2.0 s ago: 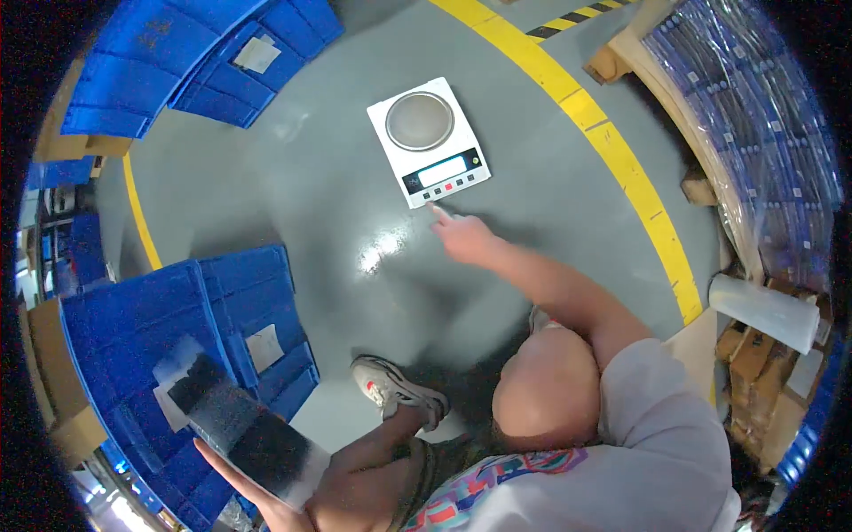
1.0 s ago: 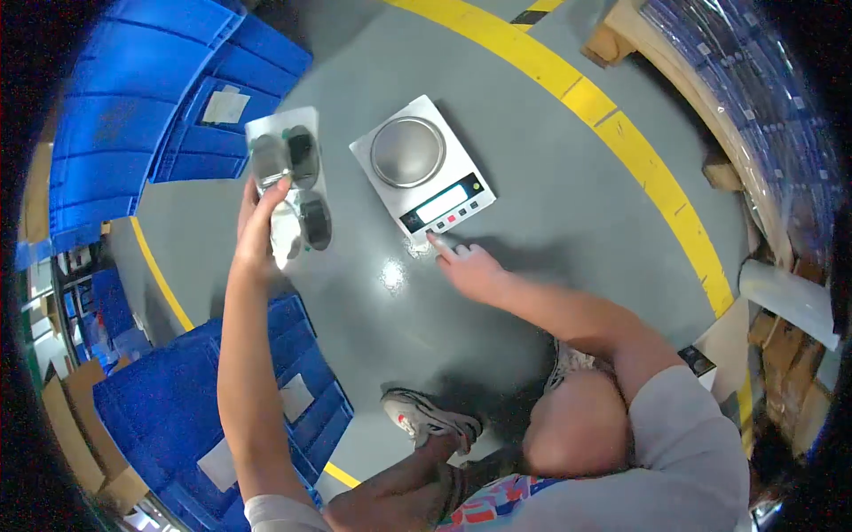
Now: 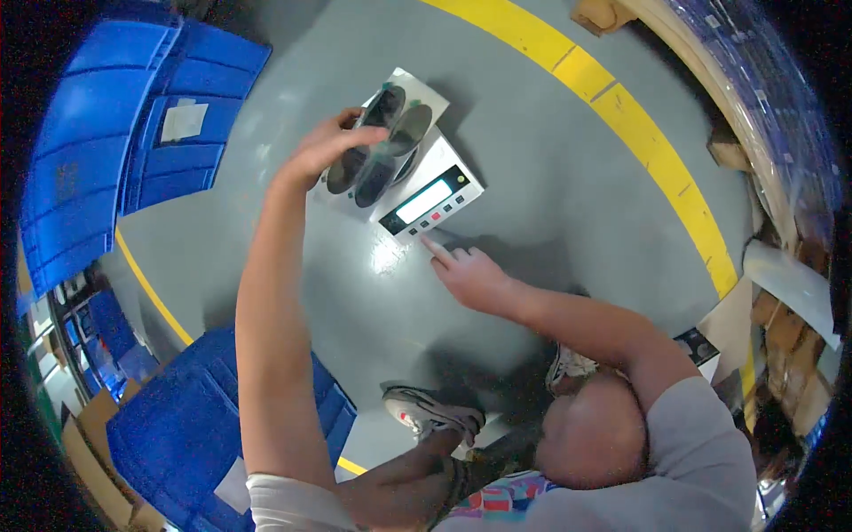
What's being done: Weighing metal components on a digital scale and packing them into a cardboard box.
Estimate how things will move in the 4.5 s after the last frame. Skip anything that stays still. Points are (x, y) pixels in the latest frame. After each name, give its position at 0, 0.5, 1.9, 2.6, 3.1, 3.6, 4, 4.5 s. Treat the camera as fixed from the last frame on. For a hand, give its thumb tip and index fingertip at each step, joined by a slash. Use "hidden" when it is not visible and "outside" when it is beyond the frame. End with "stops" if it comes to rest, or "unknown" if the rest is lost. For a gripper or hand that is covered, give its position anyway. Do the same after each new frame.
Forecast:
left hand: (382, 132)/(364, 115) (333, 170)/(322, 147) (368, 488)/(342, 450) (381, 510)/(350, 476) (385, 504)/(360, 471) (377, 473)/(364, 435) (390, 398)/(397, 378) (381, 395)/(386, 377)
right hand: (455, 277)/(450, 265) (452, 269)/(444, 256) (451, 265)/(444, 254) (553, 333)/(548, 319) (543, 322)/(540, 317) (547, 310)/(552, 301) (542, 291)/(548, 280) (519, 257)/(523, 252)

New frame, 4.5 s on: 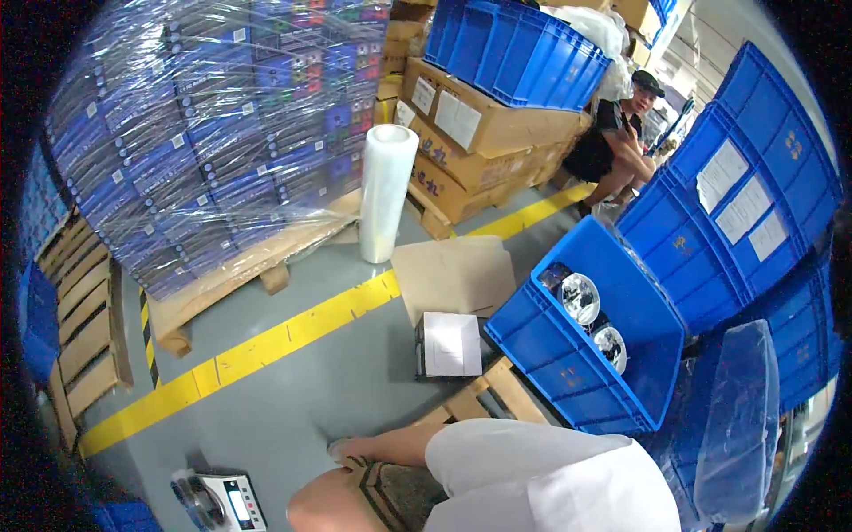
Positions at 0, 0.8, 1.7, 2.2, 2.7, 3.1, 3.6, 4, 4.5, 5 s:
left hand: outside outside outside outside outside outside outside outside outside outside/(270, 519)
right hand: (349, 457)/(348, 452) (356, 456)/(354, 448) outside outside outside outside outside outside (370, 462)/(368, 459) (337, 438)/(333, 433)

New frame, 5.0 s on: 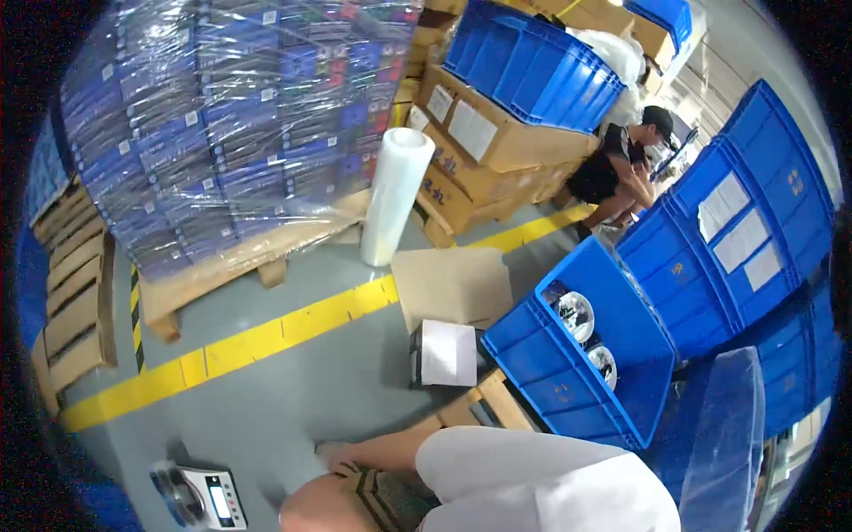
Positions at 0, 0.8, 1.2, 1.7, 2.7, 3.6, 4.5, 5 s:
left hand: (282, 511)/(264, 494) outside outside outside outside outside outside outside
right hand: (342, 420)/(338, 414) (342, 448)/(341, 440) (352, 455)/(349, 449) (353, 449)/(351, 443) (375, 460)/(376, 458) (371, 488)/(367, 489) (278, 444)/(269, 446) (279, 447)/(268, 448)

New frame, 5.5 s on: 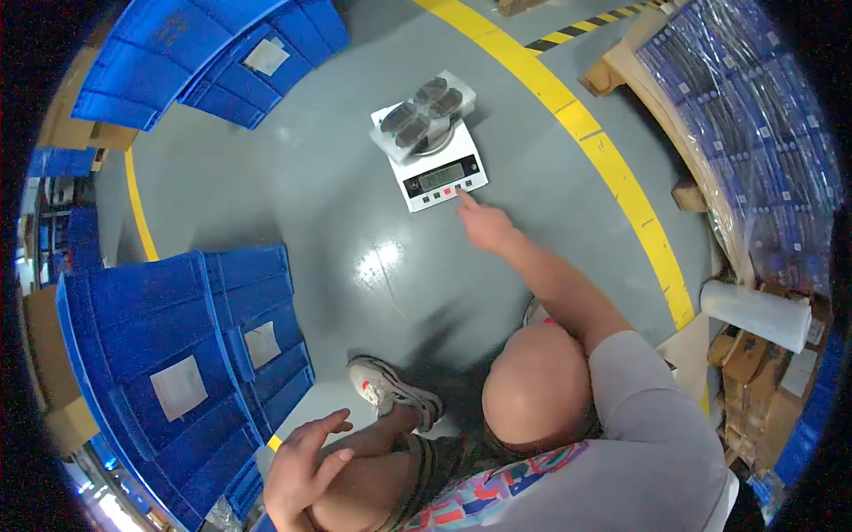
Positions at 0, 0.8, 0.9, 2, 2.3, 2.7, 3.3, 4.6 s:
taped stack of sheets with black oval pads: (421, 113) (421, 113) (421, 113) (421, 113) (433, 102) (427, 105) (222, 397) (382, 366)
left hand: (352, 454)/(341, 416) (351, 439)/(341, 402) (353, 437)/(343, 399) (379, 242)/(369, 185) (441, 141)/(419, 87) (428, 142)/(407, 89) (271, 373)/(263, 245) (287, 301)/(375, 257)
right hand: (475, 227)/(464, 214) (464, 231)/(458, 223) (460, 235)/(455, 228) (485, 282)/(479, 269) (503, 315)/(499, 308) (512, 287)/(507, 279) (390, 366)/(339, 191) (430, 361)/(384, 340)

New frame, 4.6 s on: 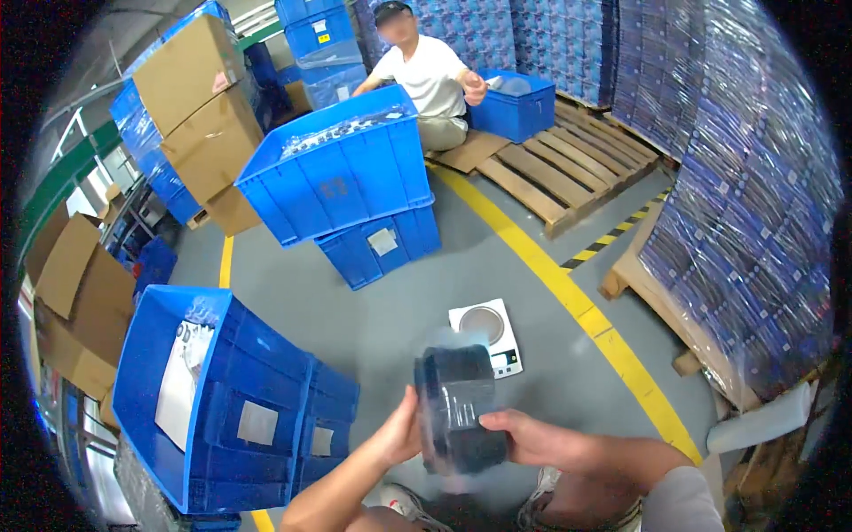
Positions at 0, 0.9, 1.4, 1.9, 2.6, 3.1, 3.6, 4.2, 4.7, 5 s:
taped stack of sheets with black oval pads: (459, 408) (420, 409) (443, 409) (439, 427) (411, 470) (364, 460) (338, 479) (327, 472) (333, 471) (329, 462)
left hand: (408, 385)/(450, 385) (375, 372)/(404, 368) (392, 370)/(420, 360) (377, 364)/(411, 347) (387, 380)/(408, 373) (333, 424)/(374, 424) (275, 468)/(304, 448) (311, 468)/(282, 447) (282, 455)/(306, 439) (282, 454)/(306, 436)
right hand: (478, 418)/(449, 423) (451, 415)/(453, 377) (454, 387)/(448, 378) (466, 387)/(442, 396) (466, 422)/(434, 433) (383, 443)/(386, 426) (516, 405)/(514, 400) (510, 396)/(510, 389) (507, 397)/(506, 389) (508, 424)/(503, 418)

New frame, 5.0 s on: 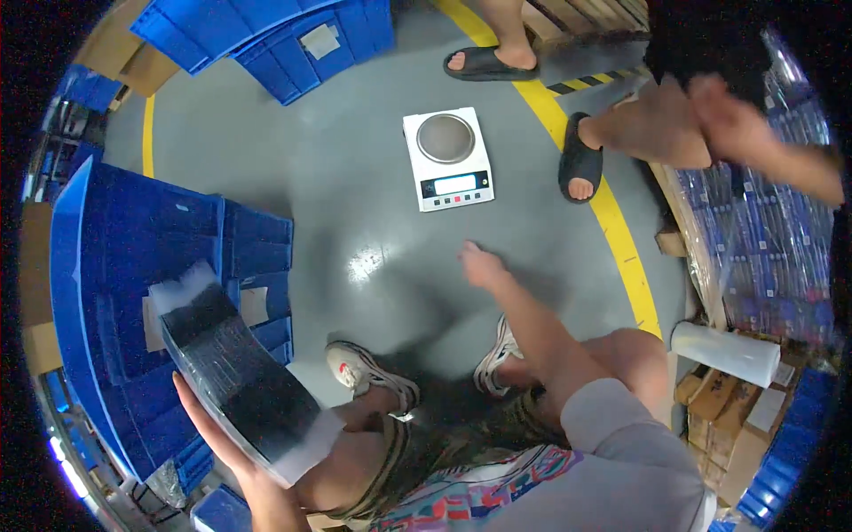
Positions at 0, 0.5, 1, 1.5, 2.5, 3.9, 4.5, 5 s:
taped stack of sheets with black oval pads: (242, 375) (235, 391) (232, 384) (296, 349) (432, 130) (429, 149) stops
left hand: (187, 380)/(207, 344) (184, 400)/(201, 369) (185, 388)/(207, 353) (250, 332)/(265, 305) (239, 426)/(235, 401) (359, 436)/(343, 398) (358, 440)/(348, 399) (365, 439)/(352, 399)
right hand: (466, 268)/(459, 259) (450, 299)/(445, 291) (433, 323)/(430, 311) (325, 340)/(305, 295) (447, 122)/(458, 129) (517, 281)/(510, 279) (515, 279)/(510, 277) (509, 274)/(503, 272)

